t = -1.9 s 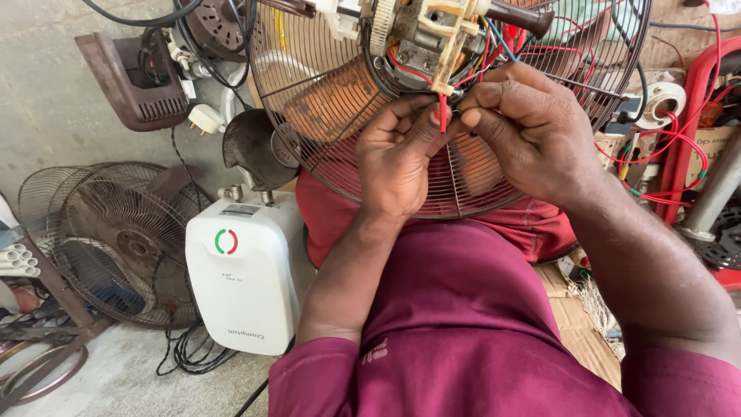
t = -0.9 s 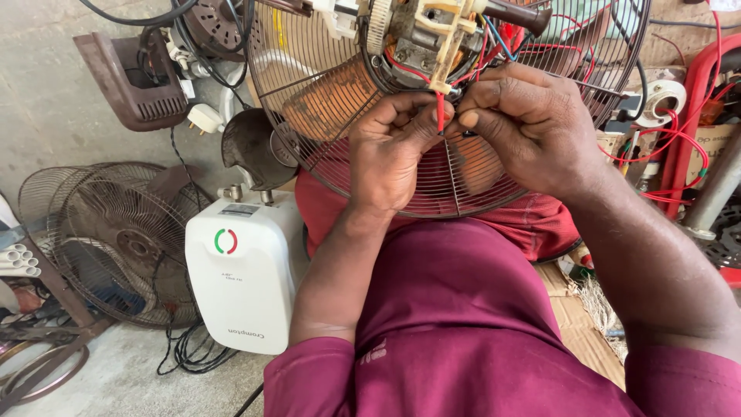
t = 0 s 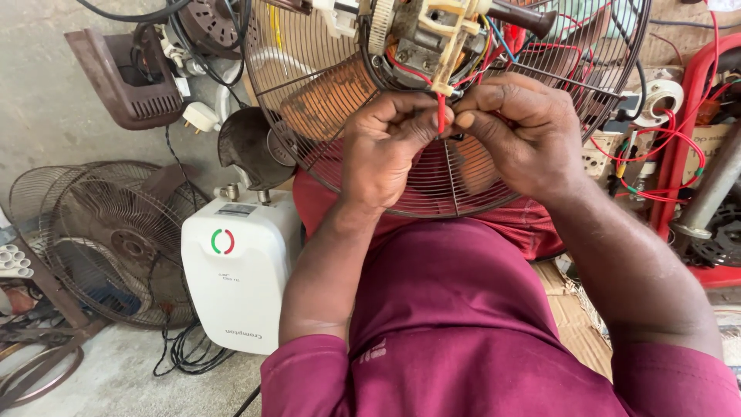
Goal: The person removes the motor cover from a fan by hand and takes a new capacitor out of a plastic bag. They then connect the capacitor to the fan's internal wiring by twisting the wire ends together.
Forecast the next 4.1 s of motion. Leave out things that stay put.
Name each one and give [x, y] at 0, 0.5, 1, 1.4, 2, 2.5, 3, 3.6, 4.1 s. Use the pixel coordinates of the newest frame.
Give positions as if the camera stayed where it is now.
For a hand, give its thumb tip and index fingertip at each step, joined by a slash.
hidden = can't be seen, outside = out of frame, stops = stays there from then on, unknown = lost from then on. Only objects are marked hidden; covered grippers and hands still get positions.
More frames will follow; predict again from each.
black capacitor with yellow leads: [455, 130] [437, 146] [460, 162] [439, 139] [431, 144] [430, 151] [434, 156] [423, 153] [427, 139]
red fan wire: [485, 65] [488, 74] [502, 83] [493, 86] [493, 84] [495, 88] [494, 83] [490, 87] [481, 90]
left hand: [437, 117]/[436, 103] [422, 119]/[437, 110] [471, 136]/[482, 130] [471, 131]/[476, 133] [462, 139]/[461, 125] [459, 139]/[459, 132] [469, 144]/[464, 135] [463, 140]/[456, 135] [461, 124]/[467, 116]
right hand: [459, 118]/[464, 110] [474, 131]/[470, 117] [493, 130]/[487, 112] [489, 117]/[487, 110] [493, 111]/[486, 107] [493, 120]/[486, 114] [495, 112]/[489, 111] [505, 118]/[490, 110] [488, 120]/[477, 121]

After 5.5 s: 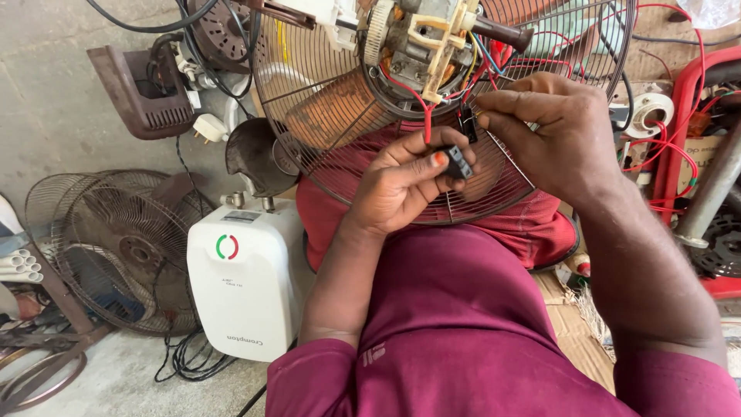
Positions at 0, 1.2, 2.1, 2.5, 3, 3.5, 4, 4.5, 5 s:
black capacitor with yellow leads: [456, 162] [438, 155] [441, 144] [444, 136] [445, 127] stops
left hand: [437, 154]/[458, 136] [440, 166]/[439, 141] [418, 136]/[439, 128] [422, 131]/[438, 117] [434, 136]/[444, 117] [436, 135]/[442, 111] [439, 133]/[446, 110] stops
right hand: [486, 117]/[485, 95] [492, 116]/[500, 102] [468, 126]/[480, 120] [470, 122]/[473, 115] [474, 122]/[469, 118] [469, 120]/[470, 122] stops

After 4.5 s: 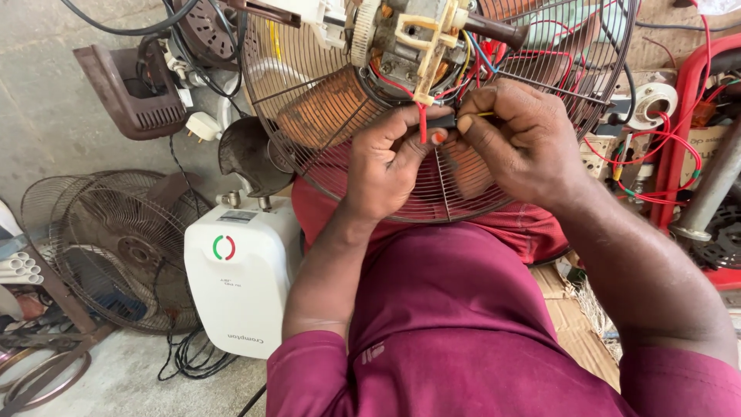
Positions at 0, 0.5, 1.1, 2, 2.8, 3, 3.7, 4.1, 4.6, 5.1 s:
black capacitor with yellow leads: [441, 124] [442, 121] [443, 118] [446, 120] [449, 124] [447, 123] [446, 120] [453, 132] [430, 140] [436, 143]
red fan wire: [478, 74] [480, 72] [483, 73] [490, 75] [491, 71] [489, 72] [485, 73] [502, 80] [486, 86] [488, 86]
left hand: [439, 131]/[444, 108] [439, 128]/[446, 107] [433, 129]/[440, 104] [432, 131]/[440, 107] [439, 131]/[446, 111] [440, 130]/[448, 109] [440, 125]/[449, 104] [439, 134]/[448, 112] [462, 139]/[456, 117] [469, 142]/[466, 141]
right hand: [467, 118]/[470, 119] [465, 116]/[469, 116] [476, 118]/[466, 105] [476, 122]/[479, 112] [483, 122]/[477, 123] [479, 120]/[474, 121] [472, 114]/[476, 115] [485, 123]/[485, 114] [476, 130]/[475, 108] [496, 132]/[493, 114]

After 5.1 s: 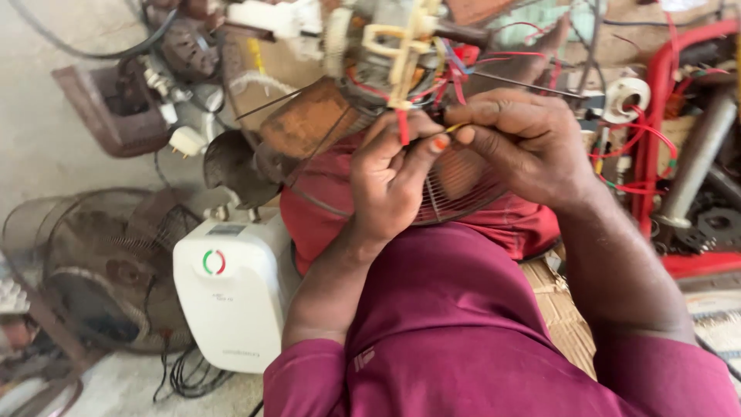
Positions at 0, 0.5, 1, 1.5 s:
black capacitor with yellow leads: [415, 148] [430, 160] [412, 180] [394, 178]
red fan wire: [459, 90] [456, 138] [442, 148] [415, 152]
yellow-handled screwdriver: hidden [731, 89] [713, 90] [629, 210]
left hand: [446, 145]/[443, 144] [410, 142]/[413, 130] [387, 163]/[391, 156] [376, 164]/[379, 152]
right hand: [470, 134]/[466, 117] outside outside outside

